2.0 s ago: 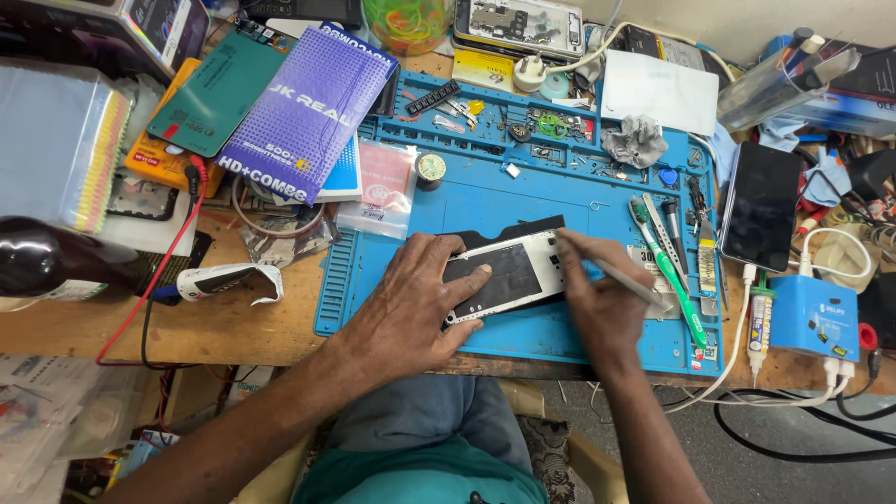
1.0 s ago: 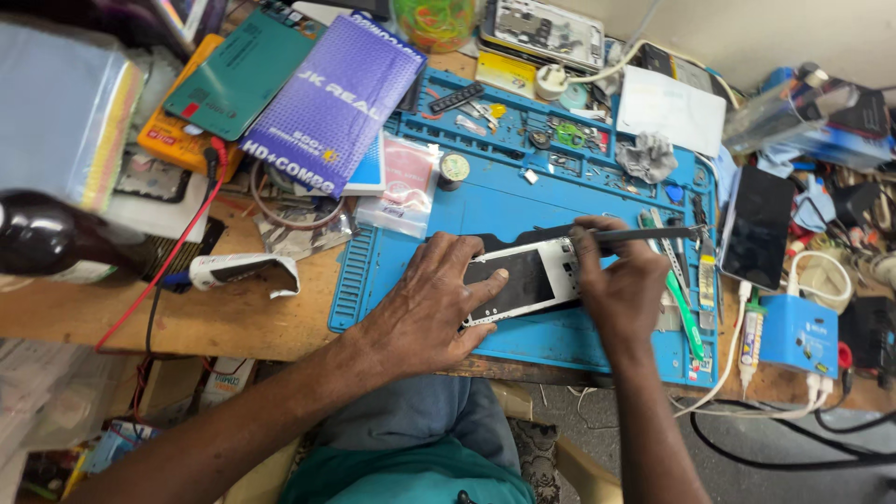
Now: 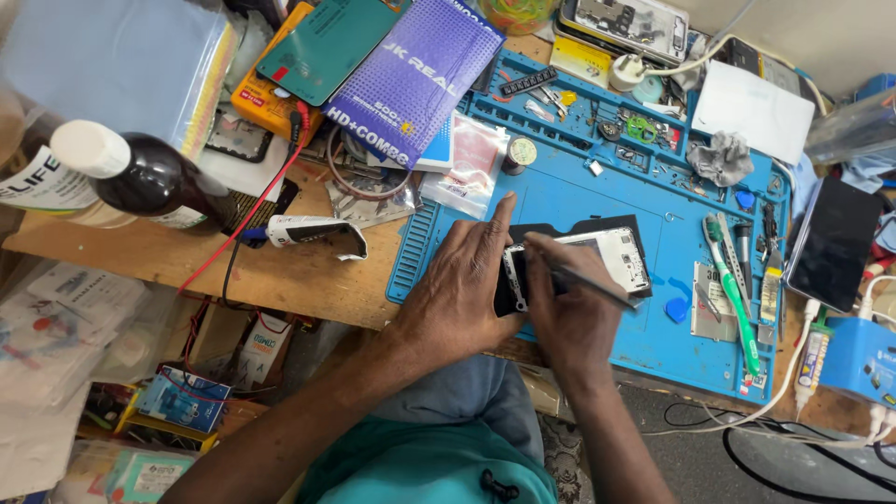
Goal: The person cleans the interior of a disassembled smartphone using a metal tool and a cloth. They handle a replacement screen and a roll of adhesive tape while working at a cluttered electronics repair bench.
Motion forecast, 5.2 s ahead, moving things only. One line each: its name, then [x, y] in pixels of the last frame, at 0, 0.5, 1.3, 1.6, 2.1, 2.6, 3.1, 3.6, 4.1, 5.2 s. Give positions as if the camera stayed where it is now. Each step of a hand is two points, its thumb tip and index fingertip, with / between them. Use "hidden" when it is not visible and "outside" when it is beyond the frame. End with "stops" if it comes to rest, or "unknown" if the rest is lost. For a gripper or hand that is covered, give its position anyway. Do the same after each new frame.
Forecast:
metal tweezers: [584, 277] [590, 266] [642, 263] [626, 281] [613, 282] [616, 288] [604, 303] [612, 305] [609, 300] [610, 253]
left hand: [523, 318]/[502, 188] [527, 320]/[502, 192] [537, 332]/[505, 208] [536, 331]/[507, 203] [525, 334]/[503, 201] [523, 333]/[503, 205] [528, 334]/[504, 205] [528, 333]/[502, 204] [527, 335]/[506, 207] [520, 333]/[502, 210]
right hand: [557, 240]/[560, 228] [558, 235]/[559, 220] [565, 250]/[569, 239] [557, 255]/[560, 240] [535, 272]/[534, 258] [535, 273]/[532, 260] [533, 281]/[530, 263] [535, 289]/[532, 273] [530, 283]/[527, 269] [531, 260]/[526, 255]

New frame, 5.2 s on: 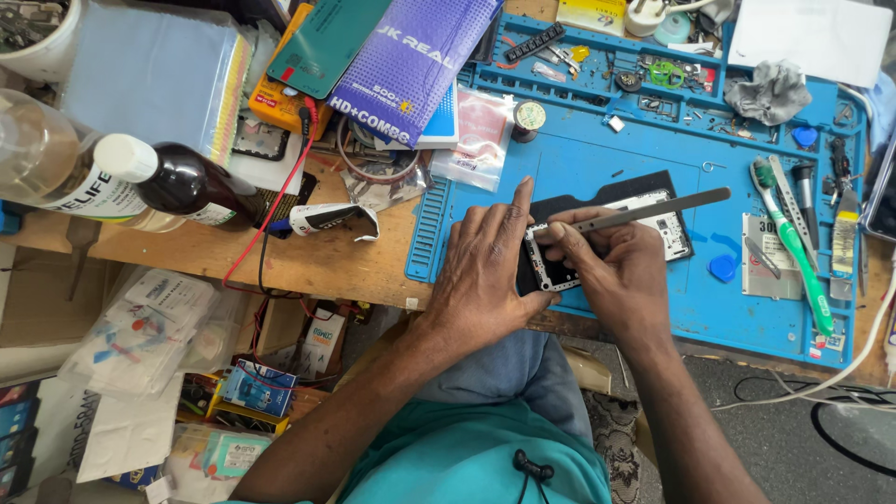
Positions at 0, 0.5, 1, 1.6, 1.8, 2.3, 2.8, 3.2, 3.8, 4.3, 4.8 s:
white smartphone frame: [608, 241] [607, 240] [596, 253] [594, 252] [592, 251] [588, 249] [586, 252] [586, 251] [589, 248] [597, 243] [598, 240]
metal tweezers: [637, 213] [635, 209] [678, 295] [564, 289] [609, 242] [623, 233] [619, 238] [618, 236] [619, 240] [609, 257] [608, 257]
left hand: [549, 305]/[518, 180] [548, 302]/[520, 179] [522, 275]/[527, 184] [553, 301]/[541, 298] [537, 280]/[504, 154] [534, 297]/[507, 152] [537, 298]/[511, 155] stops
right hand: [551, 229]/[548, 224] [550, 225]/[548, 219] [617, 291]/[616, 271] [594, 323]/[576, 284] [599, 249]/[580, 221] [571, 228]/[557, 209] [570, 237]/[551, 213] [569, 239]/[548, 212] [567, 238]/[550, 211] [554, 248]/[539, 213] [556, 249]/[540, 213]

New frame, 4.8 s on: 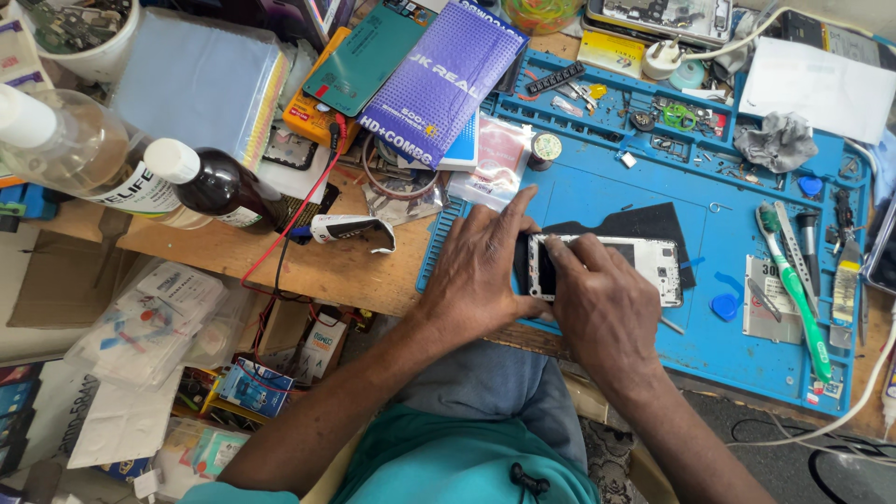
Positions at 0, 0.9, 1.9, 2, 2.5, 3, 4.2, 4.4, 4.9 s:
metal tweezers: [613, 287] [630, 294] [657, 289] [653, 294] [659, 295] [693, 282] [706, 268] [759, 249] [765, 255]
crumpled grey cloth: [776, 143] [776, 143] [776, 143] [776, 143] [776, 143] [776, 143] [776, 143] [776, 143] [817, 149]
left hand: [545, 321]/[526, 185] [554, 318]/[522, 194] [557, 319]/[541, 232] [557, 319]/[541, 232] [559, 320]/[541, 233] [557, 319]/[542, 232] [555, 322]/[538, 236] [549, 311]/[542, 224] [539, 320]/[526, 217]
right hand: [563, 275]/[550, 239] [570, 269]/[559, 247] [595, 260]/[588, 241] [600, 256]/[592, 237] [611, 253]/[603, 232] [631, 244]/[621, 228] [657, 232]/[654, 215] [725, 215]/[735, 199] [814, 152]/[806, 149]

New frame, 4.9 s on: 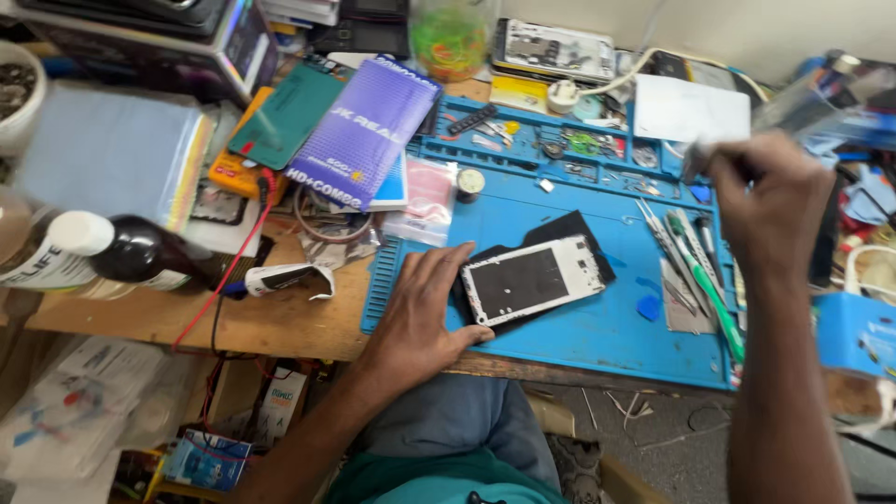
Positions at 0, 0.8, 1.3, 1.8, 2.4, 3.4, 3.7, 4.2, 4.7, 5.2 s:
crumpled grey cloth: [697, 162] [574, 231] [596, 227] [479, 263] [479, 234] [517, 249] [475, 266] [502, 315] [546, 308] [494, 309]
left hand: [487, 343]/[462, 246] [485, 330]/[465, 240] [486, 329]/[464, 234] [485, 323]/[458, 222] [489, 325]/[459, 216] [491, 330]/[452, 216] [489, 329]/[453, 217] [475, 328]/[467, 232] [464, 324]/[476, 255] [448, 323]/[477, 256]
right hand: [695, 165]/[688, 163] [583, 233]/[579, 225] [595, 231]/[603, 227] [501, 269]/[481, 255] [508, 242]/[492, 233] [530, 264]/[515, 251] [511, 287]/[485, 267] [526, 350]/[494, 322] [544, 357]/[523, 318] [500, 370]/[472, 313]

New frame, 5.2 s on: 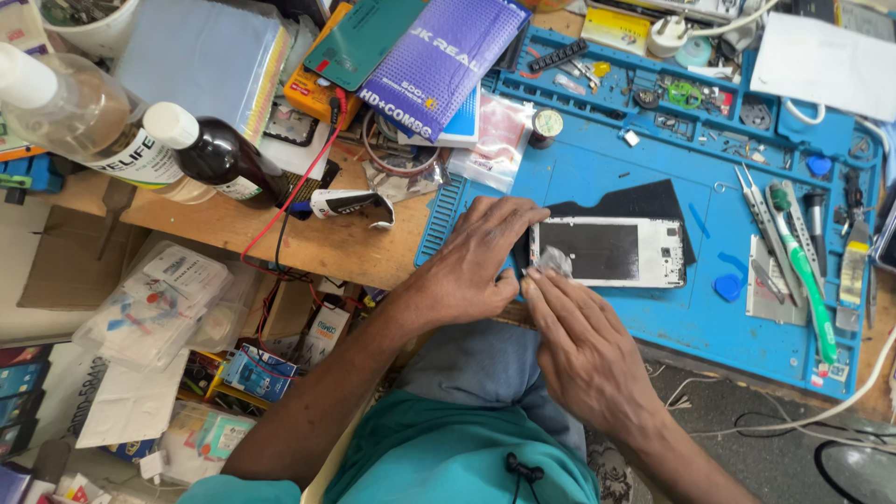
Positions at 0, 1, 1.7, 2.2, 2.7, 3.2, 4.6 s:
white smartphone frame: [608, 252] [611, 253] [607, 254] [603, 255] [600, 257] [609, 258] [561, 236]
crumpled grey cloth: [553, 263] [573, 231] [665, 271] [669, 259] [668, 269] [666, 219] [731, 216]
left hand: [501, 273]/[542, 207] [535, 295]/[546, 223] [591, 295]/[637, 249] [596, 297]/[638, 249] [594, 298]/[635, 250] [596, 295]/[639, 251] [541, 237]/[545, 223]
right hand: [549, 327]/[530, 264] [559, 290]/[604, 216] [670, 277]/[676, 266] [667, 254]/[675, 254] [668, 242]/[679, 242] [683, 219]/[688, 215] outside

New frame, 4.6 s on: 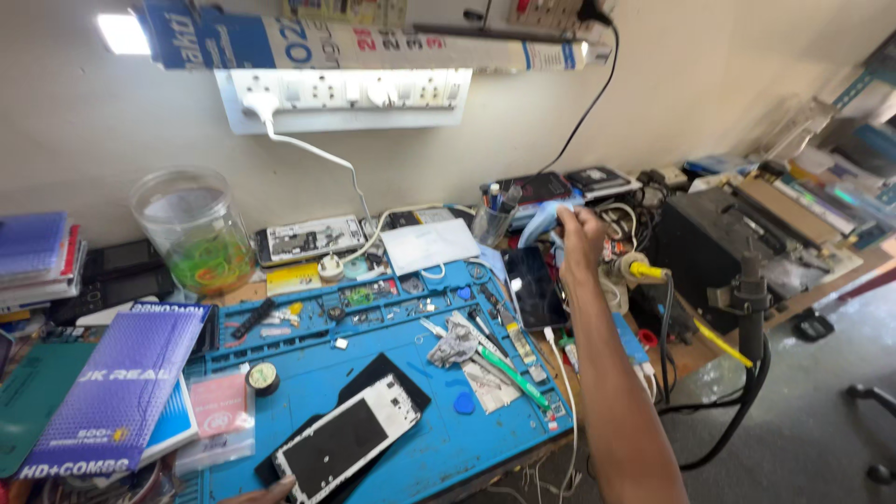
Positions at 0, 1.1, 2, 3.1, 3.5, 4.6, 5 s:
white smartphone frame: [347, 440] [330, 458] stops
light blue cloth: [546, 221] [338, 402] [225, 445] outside outside outside outside
left hand: [334, 450]/[336, 432] [290, 438]/[303, 407] outside/[157, 462] outside unknown
right hand: [556, 193]/[552, 200] [388, 385]/[377, 364] [230, 442]/[229, 418] outside outside outside outside

